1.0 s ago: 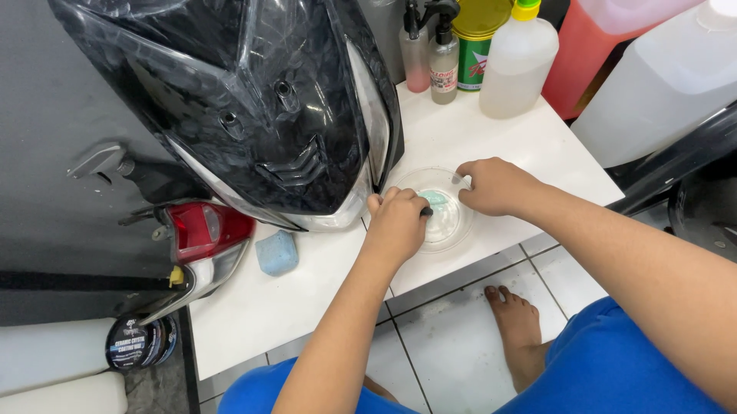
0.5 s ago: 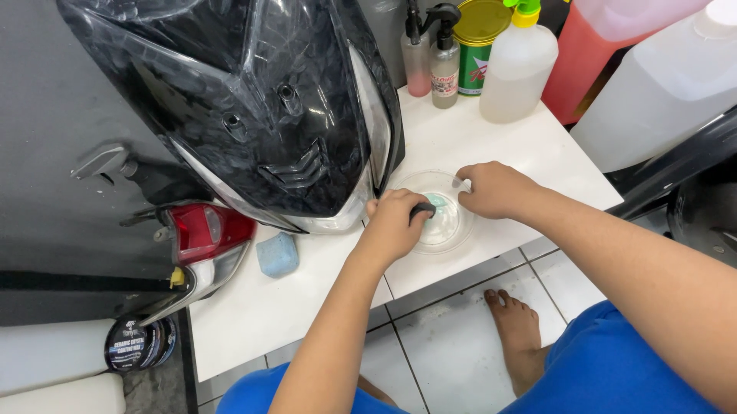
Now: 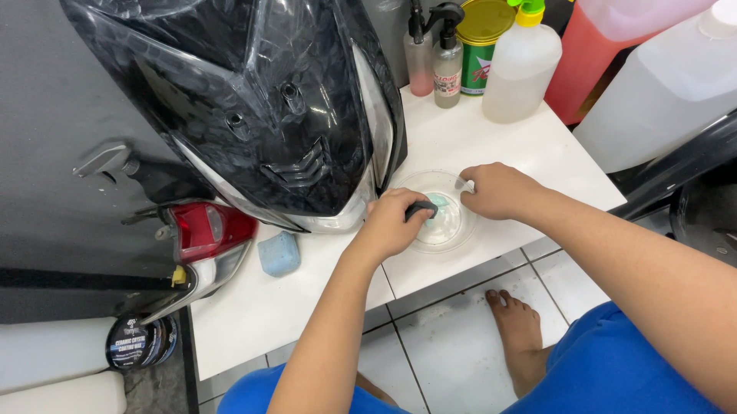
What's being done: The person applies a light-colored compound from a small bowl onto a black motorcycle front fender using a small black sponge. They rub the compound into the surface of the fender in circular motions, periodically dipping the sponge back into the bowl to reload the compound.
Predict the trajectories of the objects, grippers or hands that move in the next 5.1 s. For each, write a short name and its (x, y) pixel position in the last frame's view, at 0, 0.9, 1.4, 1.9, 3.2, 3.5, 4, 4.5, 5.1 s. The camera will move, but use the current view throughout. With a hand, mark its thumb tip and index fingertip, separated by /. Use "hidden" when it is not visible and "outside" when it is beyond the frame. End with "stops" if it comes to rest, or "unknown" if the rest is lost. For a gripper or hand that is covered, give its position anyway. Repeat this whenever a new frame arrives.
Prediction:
small black sponge: (420, 208) (422, 206) (409, 198) (385, 182) (147, 83) (150, 83) (153, 87) (147, 88) (148, 91)
left hand: (428, 210)/(431, 205) (431, 207)/(433, 202) (419, 193)/(423, 187) (392, 178)/(396, 169) (144, 75)/(142, 74) (148, 76)/(146, 73) (147, 79)/(146, 78) (142, 79)/(141, 81) (140, 81)/(144, 82)
right hand: (465, 195)/(466, 176) (466, 195)/(466, 177) (464, 195)/(467, 178) (415, 151)/(417, 135) (389, 45)/(393, 65) (393, 48)/(395, 70) (394, 50)/(391, 75) (392, 46)/(391, 70) (396, 50)/(394, 73)

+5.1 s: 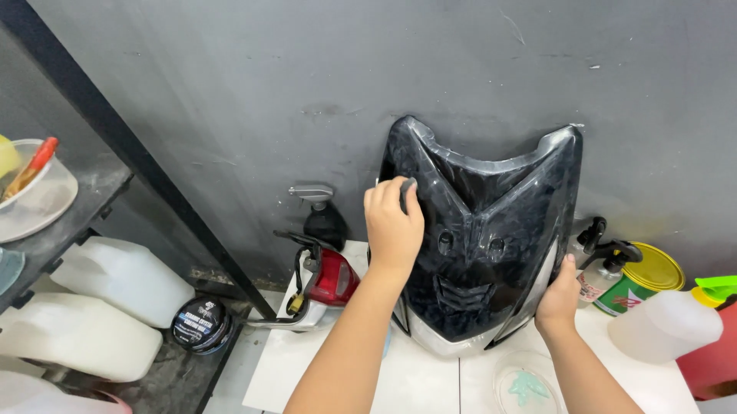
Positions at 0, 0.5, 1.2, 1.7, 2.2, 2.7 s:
small black sponge: (407, 190) (408, 175) (409, 183) (407, 185) (403, 190) (421, 205)
left hand: (410, 184)/(406, 182) (411, 171)/(407, 169) (413, 181)/(413, 175) (410, 184)/(411, 179) (405, 187)/(406, 184) (423, 203)/(422, 196)

